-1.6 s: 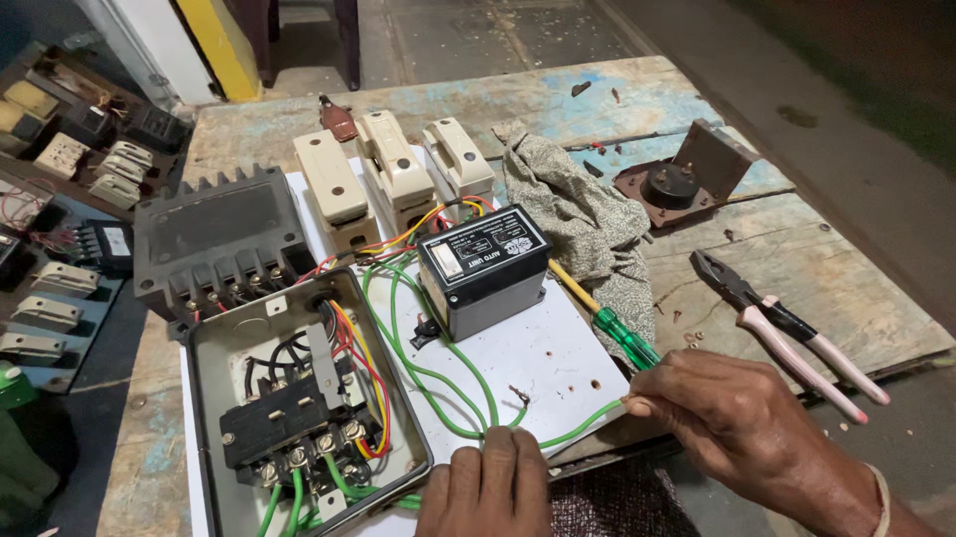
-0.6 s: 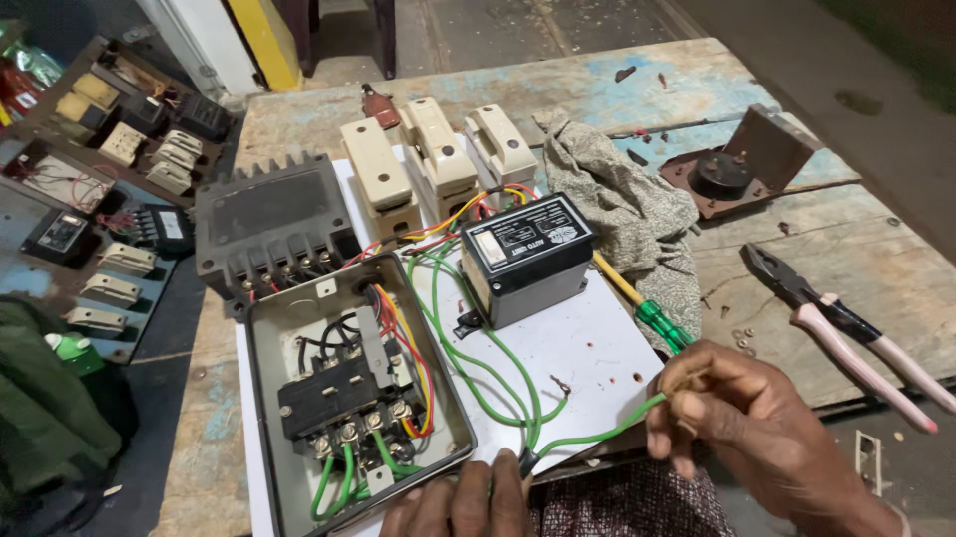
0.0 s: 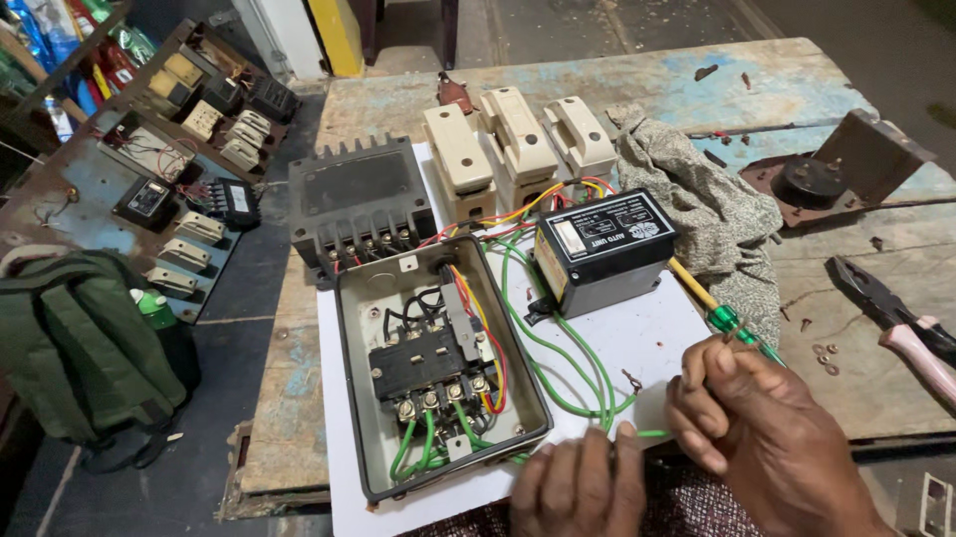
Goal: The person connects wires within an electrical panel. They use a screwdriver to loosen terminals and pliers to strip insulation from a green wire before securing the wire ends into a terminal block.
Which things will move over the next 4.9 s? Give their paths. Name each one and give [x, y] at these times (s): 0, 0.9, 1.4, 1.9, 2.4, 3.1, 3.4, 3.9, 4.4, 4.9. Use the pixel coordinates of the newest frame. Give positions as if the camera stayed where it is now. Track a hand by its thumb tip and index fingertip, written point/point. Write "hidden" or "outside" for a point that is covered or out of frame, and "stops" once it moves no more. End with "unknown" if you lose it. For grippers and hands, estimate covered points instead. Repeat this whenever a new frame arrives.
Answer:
pink-handled pliers: [911, 333] [911, 333] [911, 333] [911, 333] [911, 333] outside [907, 451] [832, 456] [821, 451] [837, 455]
green wire: [651, 434] [663, 435] [672, 434] [749, 415] [756, 393] [741, 356] [736, 351] [748, 361] [754, 386] [770, 386]
left hand: [624, 435]/[619, 430] [607, 432]/[606, 438] [618, 439]/[614, 439] [727, 443]/[705, 399] [695, 432]/[716, 383] [717, 393]/[730, 346] [741, 368]/[732, 345] [750, 381]/[739, 347] [747, 407]/[755, 372] [757, 409]/[767, 371]
right hand: [727, 354]/[704, 397] [766, 340]/[736, 368] [782, 338]/[756, 364] [790, 382]/[765, 379] [887, 388]/[902, 335] outside [881, 491]/[874, 444] [830, 513]/[838, 429] [825, 496]/[842, 401] [815, 504]/[786, 442]

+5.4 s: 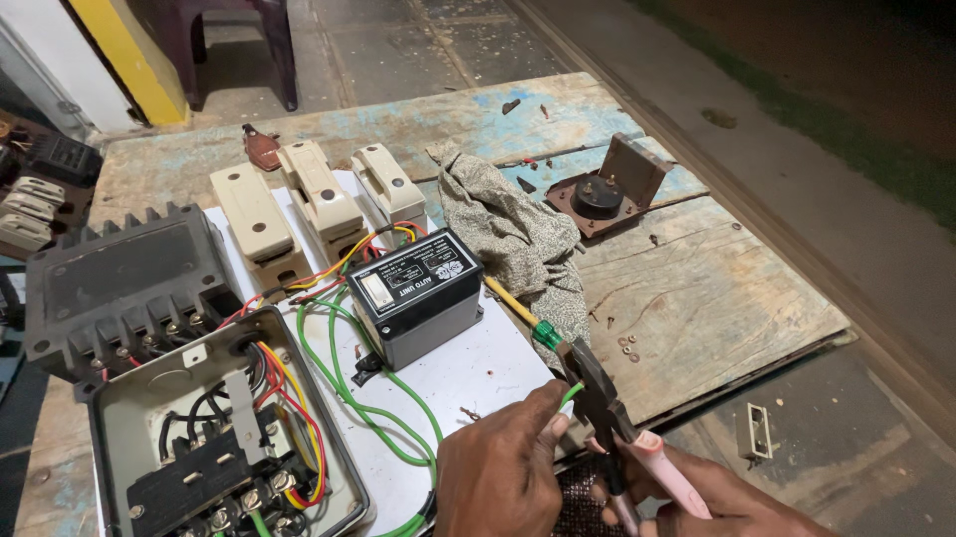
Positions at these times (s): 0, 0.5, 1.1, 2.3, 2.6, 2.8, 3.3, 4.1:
pink-handled pliers: [630, 443] [629, 444] [619, 424] [614, 426] [622, 424] [639, 419] [709, 346] [680, 403]
green wire: [569, 395] [568, 390] [516, 424] [458, 451] [452, 457] [480, 430] [549, 364] [539, 377]
left hand: [554, 425]/[564, 386] [545, 428]/[560, 382] [453, 461]/[456, 408] [567, 392]/[567, 380] [548, 383]/[564, 384] [528, 360]/[537, 368] [531, 397]/[547, 355] [526, 399]/[538, 363]
right hand: [660, 520]/[607, 451] [645, 505]/[621, 424] [619, 471]/[612, 438] [595, 478]/[585, 414] [618, 480]/[608, 423] [645, 486]/[628, 440] [731, 362]/[672, 362] [699, 484]/[666, 433]

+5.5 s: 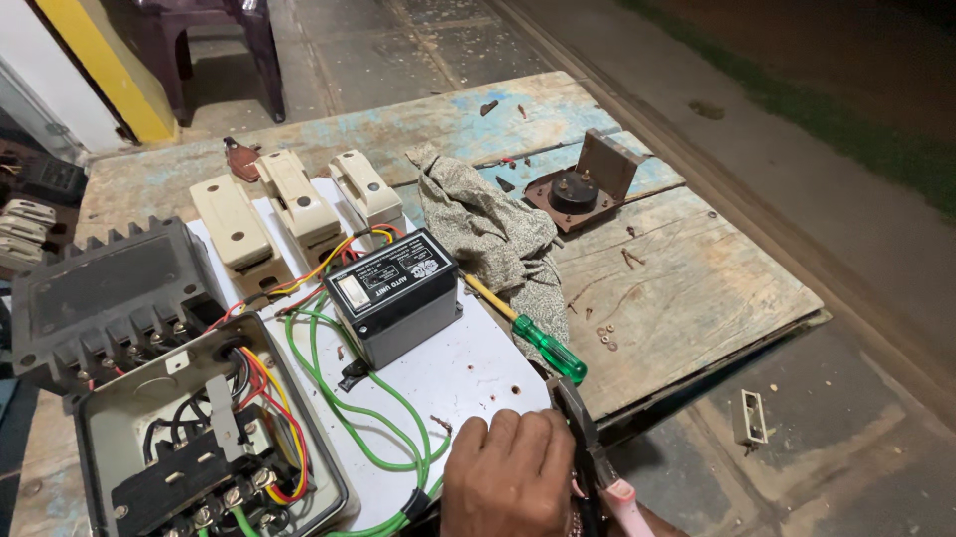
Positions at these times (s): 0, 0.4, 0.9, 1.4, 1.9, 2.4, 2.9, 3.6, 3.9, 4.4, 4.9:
pink-handled pliers: [609, 486] [610, 489] [608, 448] [617, 445] [616, 487] [617, 493] [621, 453] [617, 499] [618, 455] [619, 496] [605, 502]
green wire: [436, 489] [428, 503] [563, 465] [563, 461] [555, 439] [435, 496] [576, 478] [436, 493] [568, 455] [433, 506] [440, 507]
left hand: [554, 459]/[550, 419] [543, 454]/[552, 454] [545, 476]/[555, 487] [551, 469]/[572, 460] [538, 453]/[549, 443] [560, 485]/[553, 428] [551, 487]/[570, 484] [555, 459]/[551, 426] [548, 474]/[559, 480] [548, 492]/[558, 459] [566, 498]/[571, 481]
right hand: [597, 511]/[588, 472] [604, 500]/[613, 428] [636, 465]/[602, 381] [658, 464]/[604, 381] [611, 507]/[603, 457] [607, 506]/[599, 463] [652, 462]/[617, 385] [601, 530]/[605, 463] [637, 484]/[612, 399] [616, 515]/[607, 481] [590, 457]/[552, 456]

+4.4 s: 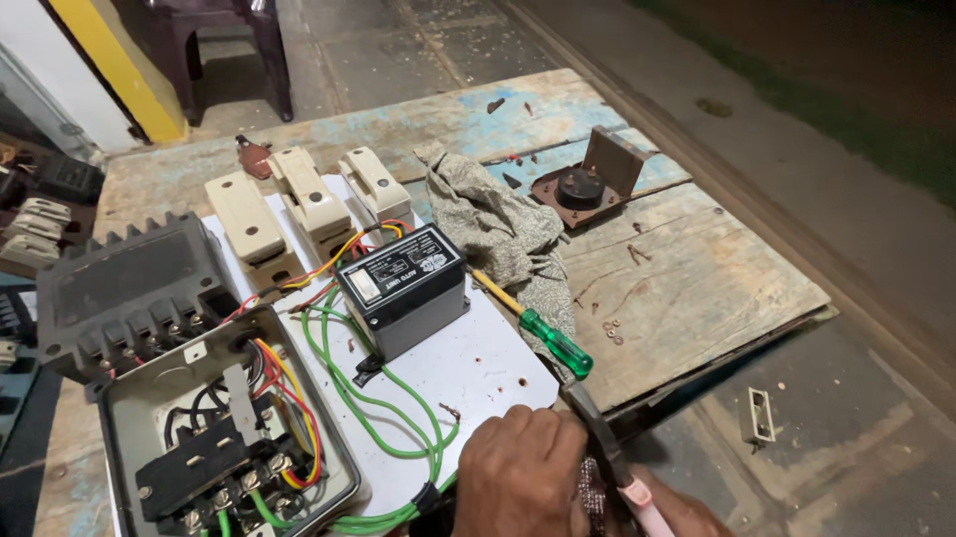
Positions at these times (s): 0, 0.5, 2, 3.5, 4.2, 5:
pink-handled pliers: [627, 486] [614, 485] outside [727, 510] outside outside
green wire: [448, 483] outside outside outside outside outside
left hand: [558, 474]/[568, 441] [576, 477]/[580, 460] [518, 463]/[549, 475] outside/[563, 527] [589, 516]/[594, 473] outside
right hand: [624, 504]/[616, 472] [599, 441]/[563, 441] outside [762, 379]/[737, 412] outside outside/[653, 505]

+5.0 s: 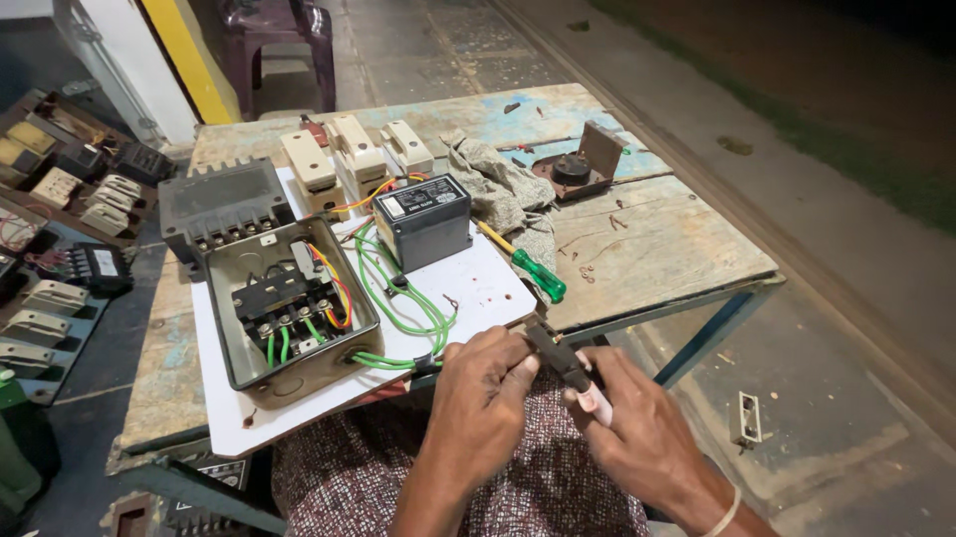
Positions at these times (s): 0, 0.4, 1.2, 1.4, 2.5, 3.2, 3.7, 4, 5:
pink-handled pliers: [587, 394] [577, 420] [567, 379] [571, 407] [544, 412] [603, 436] [647, 453] [655, 399] [579, 407]
green wire: [442, 359] [445, 357] [522, 368] [433, 359] [459, 362] [514, 377] [514, 377] [448, 364] [443, 365]
left hand: [533, 363]/[535, 366] [525, 382]/[535, 364] [515, 380]/[521, 391] [521, 372]/[517, 380] [512, 338]/[525, 355] [507, 353]/[524, 363] [505, 386]/[502, 420] [534, 382]/[536, 349] [521, 379]/[524, 371]
right hand: [592, 405]/[580, 358] [570, 465]/[551, 450] [577, 386]/[560, 344] [566, 433]/[558, 399] [523, 441]/[515, 396] [496, 456]/[519, 456] [633, 384]/[625, 399] [636, 401]/[618, 392] [591, 445]/[588, 378]

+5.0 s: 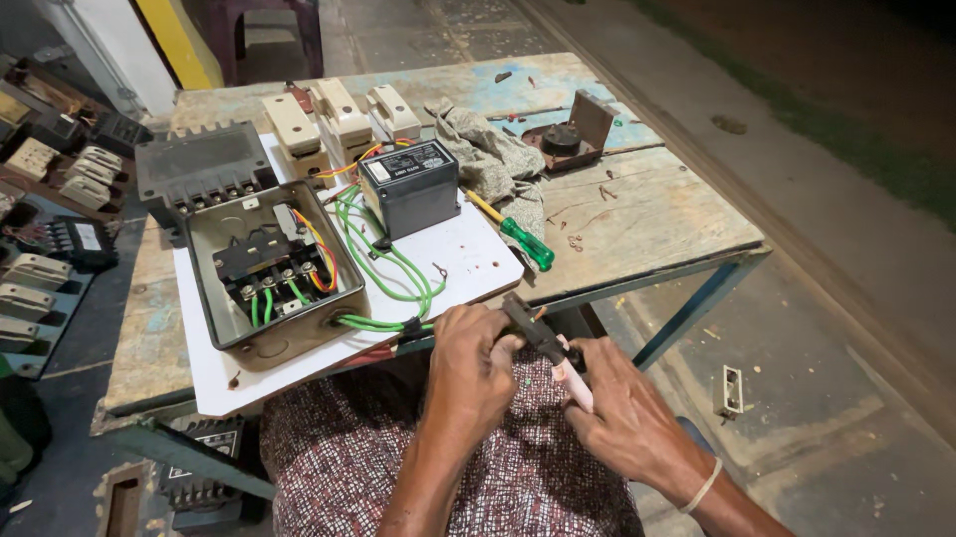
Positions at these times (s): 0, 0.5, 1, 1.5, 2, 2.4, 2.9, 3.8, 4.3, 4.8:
pink-handled pliers: [565, 370] [550, 368] [553, 366] [558, 385] [552, 365] [562, 389] [549, 387] [571, 405] [597, 413] [632, 356]
green wire: [430, 325] [516, 324] [428, 322] [427, 326] [517, 325] [426, 330] [479, 330] [435, 344] [492, 377] [480, 344]
left hand: [508, 341]/[511, 333] [496, 339]/[502, 348] [491, 340]/[502, 349] [502, 341]/[514, 334] [496, 341]/[500, 354] [494, 352]/[508, 348] [482, 344]/[478, 351] [466, 347]/[480, 350] [468, 349]/[487, 355] [467, 332]/[481, 385]
right hand: [575, 406]/[574, 342] [560, 397]/[543, 325] [562, 390]/[554, 345] [539, 433]/[537, 395] [565, 380]/[543, 332] [547, 426]/[547, 412] [516, 337]/[503, 331] [447, 429]/[497, 423] [463, 456]/[510, 438] [691, 265]/[651, 304]

